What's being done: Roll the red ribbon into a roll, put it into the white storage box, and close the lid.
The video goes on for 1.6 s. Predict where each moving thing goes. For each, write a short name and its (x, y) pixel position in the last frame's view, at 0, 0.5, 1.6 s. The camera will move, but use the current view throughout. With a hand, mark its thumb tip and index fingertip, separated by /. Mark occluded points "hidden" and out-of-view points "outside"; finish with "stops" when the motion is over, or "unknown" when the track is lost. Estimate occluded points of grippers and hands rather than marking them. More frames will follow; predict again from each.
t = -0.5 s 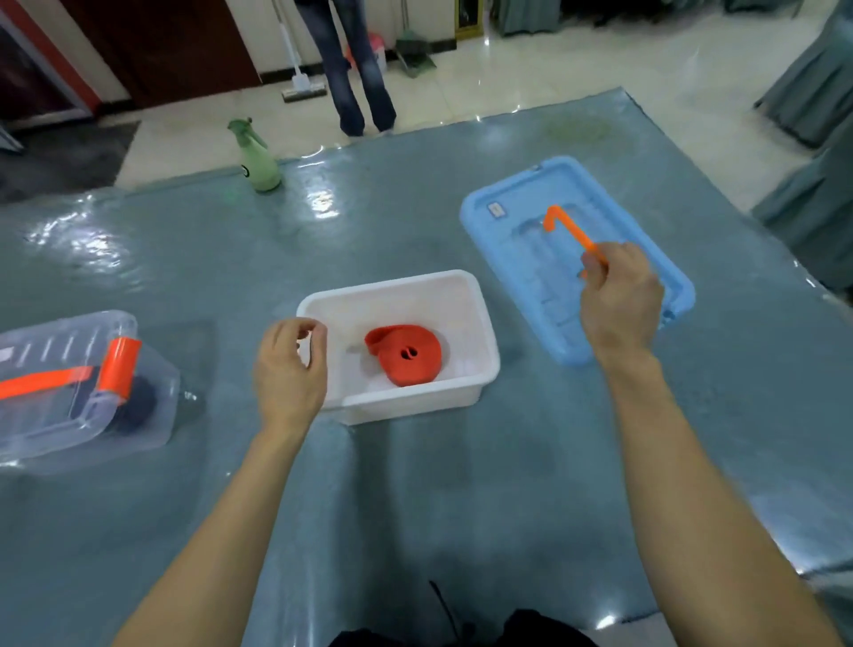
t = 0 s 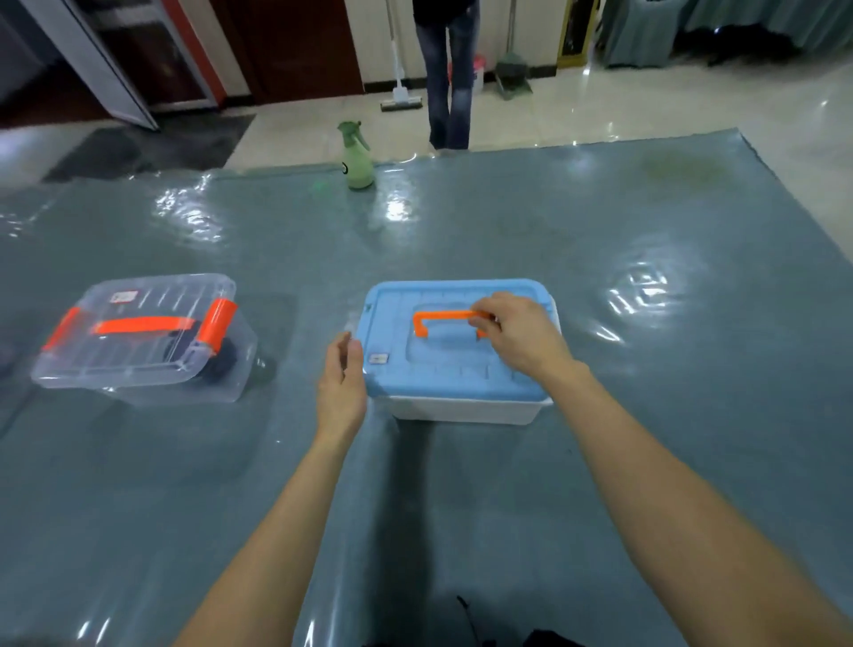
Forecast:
blue lid with orange handle: (457, 339) (465, 341) (458, 315)
left hand: (353, 345)/(353, 337) (370, 361)/(360, 336) (374, 340)/(361, 318)
right hand: (476, 318)/(474, 324) (478, 348)/(482, 329) (541, 334)/(541, 345)

